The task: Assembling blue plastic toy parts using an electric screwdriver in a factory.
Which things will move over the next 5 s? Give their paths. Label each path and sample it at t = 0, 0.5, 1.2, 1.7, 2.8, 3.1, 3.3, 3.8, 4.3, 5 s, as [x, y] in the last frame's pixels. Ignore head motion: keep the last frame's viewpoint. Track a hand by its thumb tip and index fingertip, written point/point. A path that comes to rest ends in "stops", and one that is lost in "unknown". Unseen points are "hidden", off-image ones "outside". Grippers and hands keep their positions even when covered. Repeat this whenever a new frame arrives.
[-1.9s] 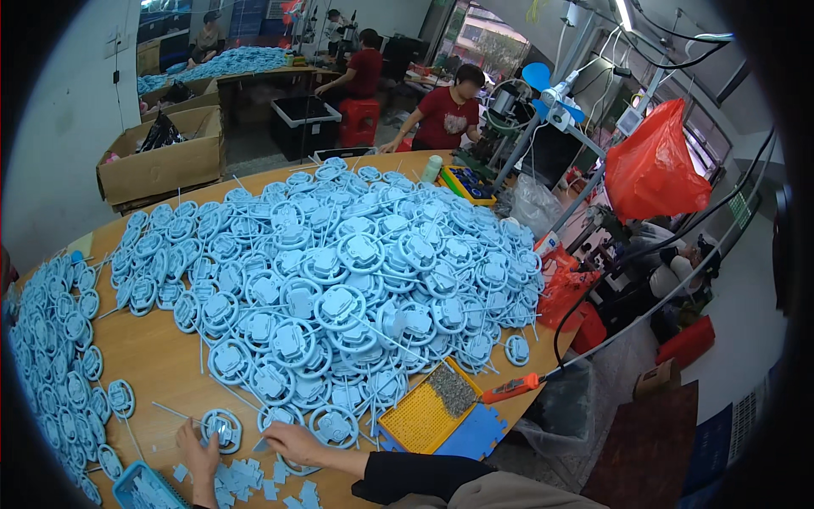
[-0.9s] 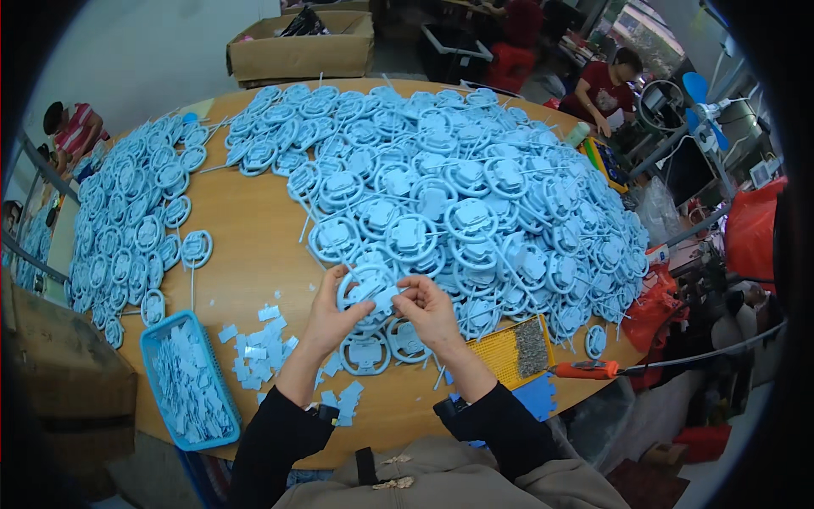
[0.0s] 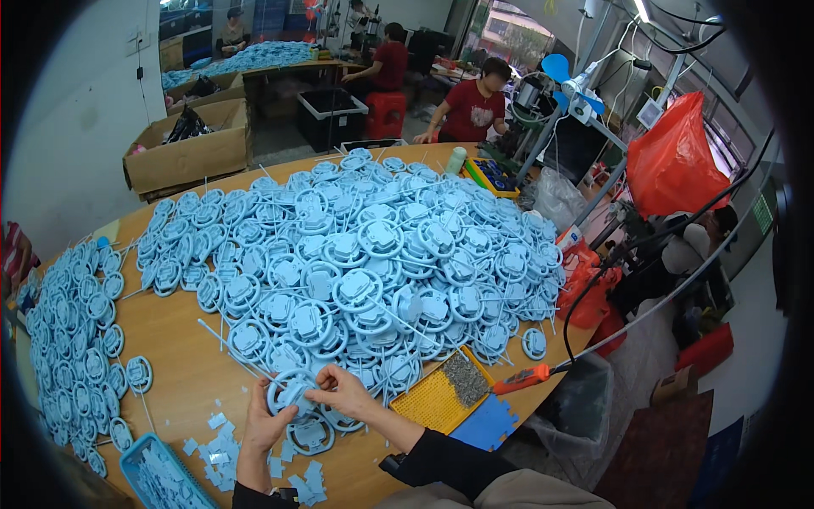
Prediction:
blue plastic ring with stick: [293, 394] [287, 385] [274, 433] [292, 402] [316, 352] [438, 235] [476, 224] hidden hidden hidden
blue plastic ring with stick: hidden hidden hidden hidden hidden hidden hidden [262, 276] [220, 312] [310, 393]
blue plastic ring with stick: hidden hidden hidden hidden hidden hidden hidden hidden [272, 271] [246, 298]
left hand: [295, 408]/[275, 376] [281, 394]/[274, 375] [271, 446]/[260, 419] [303, 419]/[280, 397] [283, 368]/[262, 341] [248, 277]/[238, 260] [284, 256]/[278, 237] [261, 279]/[249, 265] [204, 280]/[215, 289] [263, 355]/[278, 357]
right hand: [308, 393]/[315, 388] [316, 381]/[323, 374] [358, 457]/[352, 447] [310, 409]/[312, 404] [327, 350]/[331, 340] [444, 231]/[447, 232] [485, 214]/[487, 222] [331, 226]/[331, 209] [292, 290]/[281, 271] [247, 288]/[244, 279]

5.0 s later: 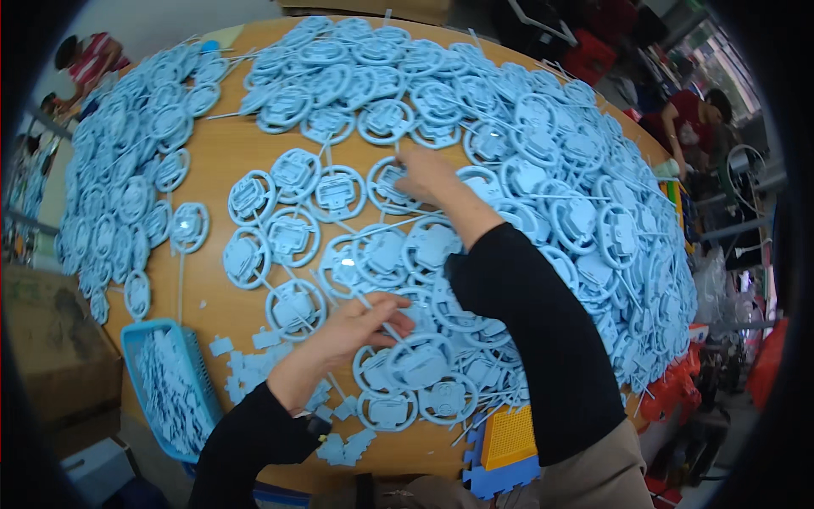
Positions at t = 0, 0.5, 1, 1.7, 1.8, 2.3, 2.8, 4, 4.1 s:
blue plastic ring with stick: [420, 360] [441, 396] [441, 396] [441, 396] [441, 396] [441, 396] hidden hidden hidden
blue plastic ring with stick: [293, 235] [293, 235] [315, 241] [264, 439] [268, 441] [341, 391] [377, 386] hidden hidden
small blue plastic cover: hidden hidden hidden [298, 371] [303, 367] [361, 415] [385, 409] hidden hidden
left hand: [395, 300]/[409, 302] [336, 279]/[324, 238] [315, 249]/[298, 220] [251, 467]/[243, 438] [253, 467]/[246, 436] [332, 423]/[317, 395] [374, 422]/[353, 392] [369, 302]/[366, 266] [378, 304]/[376, 268]
right hand: [405, 173]/[404, 158] [375, 345]/[369, 315] [479, 384]/[487, 361] [307, 393]/[301, 379] [314, 391]/[307, 374] [366, 424]/[369, 415] [401, 397]/[407, 372] [368, 395]/[362, 364] [374, 391]/[371, 361]

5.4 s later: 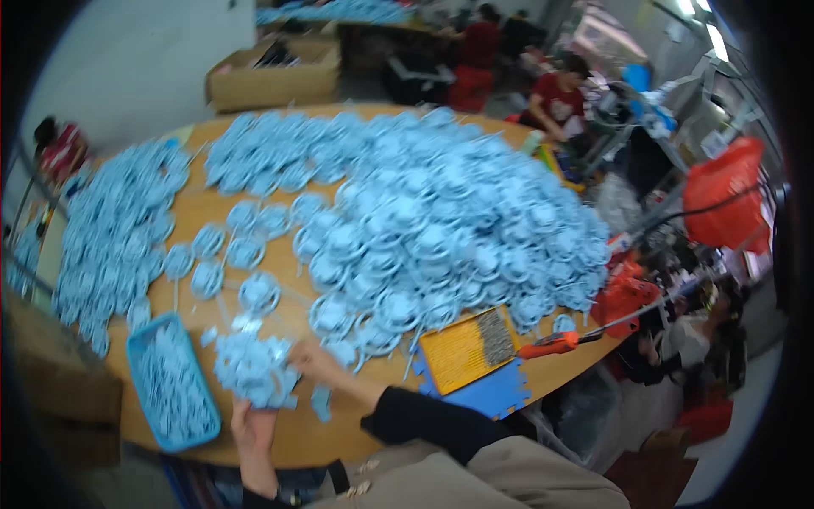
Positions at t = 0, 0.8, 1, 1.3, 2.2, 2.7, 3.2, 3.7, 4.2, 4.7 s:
blue plastic ring with stick: [263, 379] [304, 351] [298, 351] [306, 346] hidden hidden hidden hidden hidden hidden
small blue plastic cover: [287, 360] [311, 359] [302, 357] [314, 353] hidden hidden hidden hidden hidden hidden
blue plastic ring with stick: [259, 293] [259, 293] [259, 293] [259, 293] [262, 290] [257, 278] [244, 247] stops
blue plastic ring with stick: [308, 210] [308, 210] [308, 210] [308, 210] [308, 210] [308, 210] [308, 210] [308, 206] [256, 257] [191, 269]
small blue plastic cover: hidden hidden hidden hidden hidden hidden [321, 365] [324, 345] [349, 312] [356, 331]
left hand: [247, 402]/[239, 369] [300, 360]/[290, 341] [304, 364]/[288, 342] [298, 355]/[290, 336] [263, 300]/[241, 292] [263, 280]/[245, 260] [342, 193]/[328, 193] [313, 204]/[293, 196] [258, 261]/[246, 252] [197, 281]/[182, 276]
right hand: [291, 365]/[288, 357] [321, 359]/[315, 351] [314, 363]/[309, 346] [323, 346]/[321, 330] [323, 354]/[316, 342] [315, 361]/[312, 359] [320, 368]/[325, 364] [330, 353]/[324, 344] [358, 323]/[352, 315] [363, 334]/[365, 330]

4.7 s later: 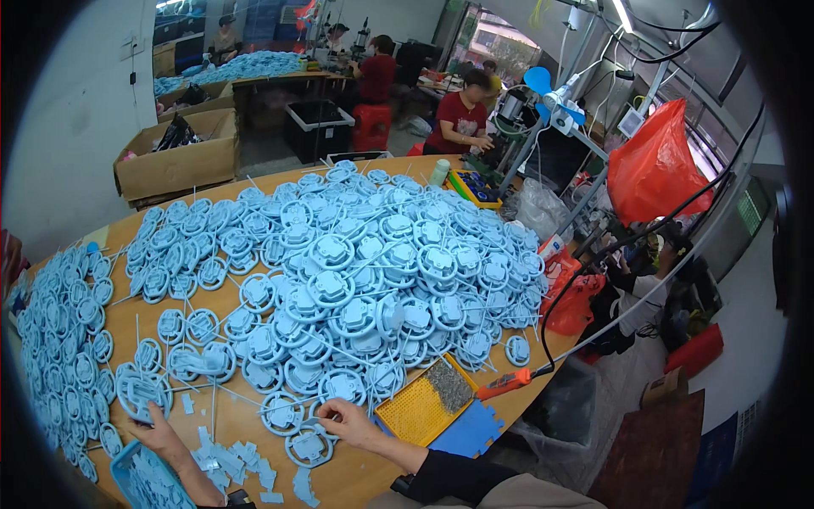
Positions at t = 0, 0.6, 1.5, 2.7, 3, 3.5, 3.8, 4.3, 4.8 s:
blue plastic ring with stick: [186, 363] [186, 363] [186, 363] [186, 363] [186, 363] [180, 357] [192, 376] [217, 433] [264, 417]
blue plastic ring with stick: [142, 392] [291, 439] [296, 440] [318, 294] [339, 269] hidden hidden hidden hidden
small blue plastic cover: [313, 420] [300, 444] [299, 442] [325, 297] hidden hidden hidden hidden hidden
small blue plastic cover: hidden hidden hidden hidden hidden hidden hidden [254, 448] [278, 433]
left hand: [151, 403]/[137, 400] [283, 449]/[275, 435] [286, 440]/[277, 432] [309, 292]/[301, 279] [329, 273]/[312, 254] [192, 360]/[169, 348] [202, 377]/[180, 370] [214, 431]/[204, 423] [271, 426]/[249, 405]
right hand: [320, 421]/[321, 417] [313, 435]/[314, 435] [304, 435]/[309, 433] [401, 297]/[407, 289] [421, 303]/[421, 296] [287, 438]/[274, 427] [252, 453]/[242, 442] [264, 444]/[260, 441] [277, 420]/[278, 415]

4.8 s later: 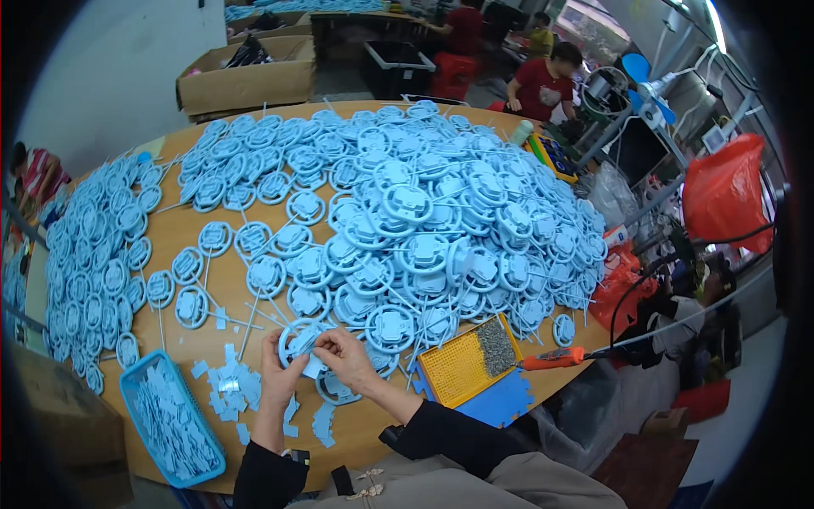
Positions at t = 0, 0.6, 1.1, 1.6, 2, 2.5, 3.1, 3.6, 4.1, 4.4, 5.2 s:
blue plastic ring with stick: [305, 346] [312, 340] [317, 346] [350, 321] [422, 249] hidden hidden hidden hidden hidden hidden
small blue plastic cover: [314, 365] [322, 348] [323, 353] [349, 331] hidden hidden hidden hidden hidden hidden hidden
blue plastic ring with stick: [253, 239] [253, 239] [253, 239] [253, 239] [253, 239] [257, 238] [195, 331] [253, 387] [315, 343] [331, 334] hidden
small blue plastic cover: hidden hidden hidden hidden hidden [298, 363] [294, 365] [289, 376] [330, 345] [334, 342] hidden
left hand: [308, 357]/[289, 331] [316, 351]/[294, 328] [315, 353]/[297, 328] [347, 340]/[326, 299] [275, 307]/[258, 289] [255, 245]/[240, 247] [197, 334]/[190, 323] [249, 396]/[236, 378] [317, 353]/[303, 332] [333, 347]/[319, 326] [247, 285]/[229, 269]
right hand: [316, 351]/[319, 346] [330, 334]/[331, 322] [328, 342]/[328, 329] [360, 326]/[360, 314] [458, 231]/[453, 228] [318, 343]/[313, 329] [307, 374]/[299, 365] [293, 368]/[297, 362] [336, 344]/[341, 327] [345, 335]/[346, 322] [412, 297]/[409, 283]

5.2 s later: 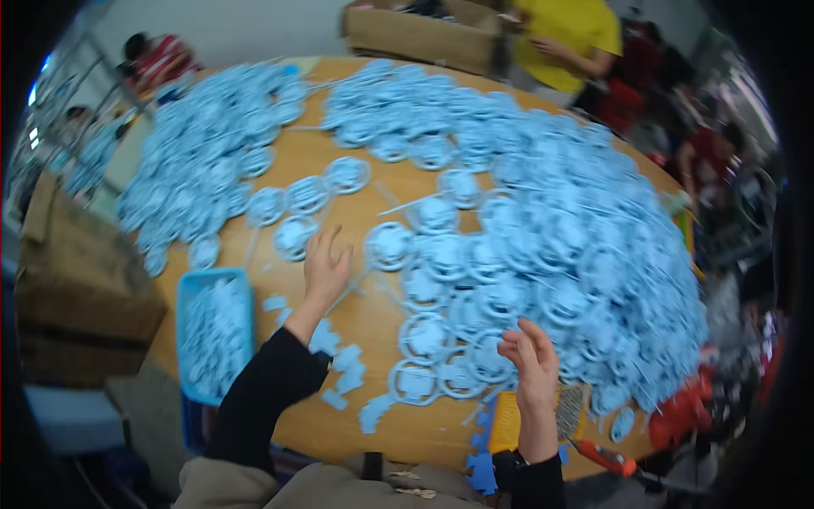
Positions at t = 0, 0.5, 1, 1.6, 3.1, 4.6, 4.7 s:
blue plastic ring with stick: [307, 195] [295, 202] [316, 260] [335, 437] [330, 416] [482, 374] [507, 368]
left hand: [349, 251]/[335, 227] [313, 224]/[295, 192] [326, 285]/[311, 244] [317, 452]/[343, 422] [333, 425]/[318, 389] [465, 399]/[460, 343] [492, 387]/[494, 329]
right hand: [519, 340]/[520, 322] [404, 361]/[402, 346] [341, 392]/[340, 373] [365, 367]/[367, 359] [335, 411]/[340, 385] [480, 381]/[488, 362] [510, 369]/[517, 353]

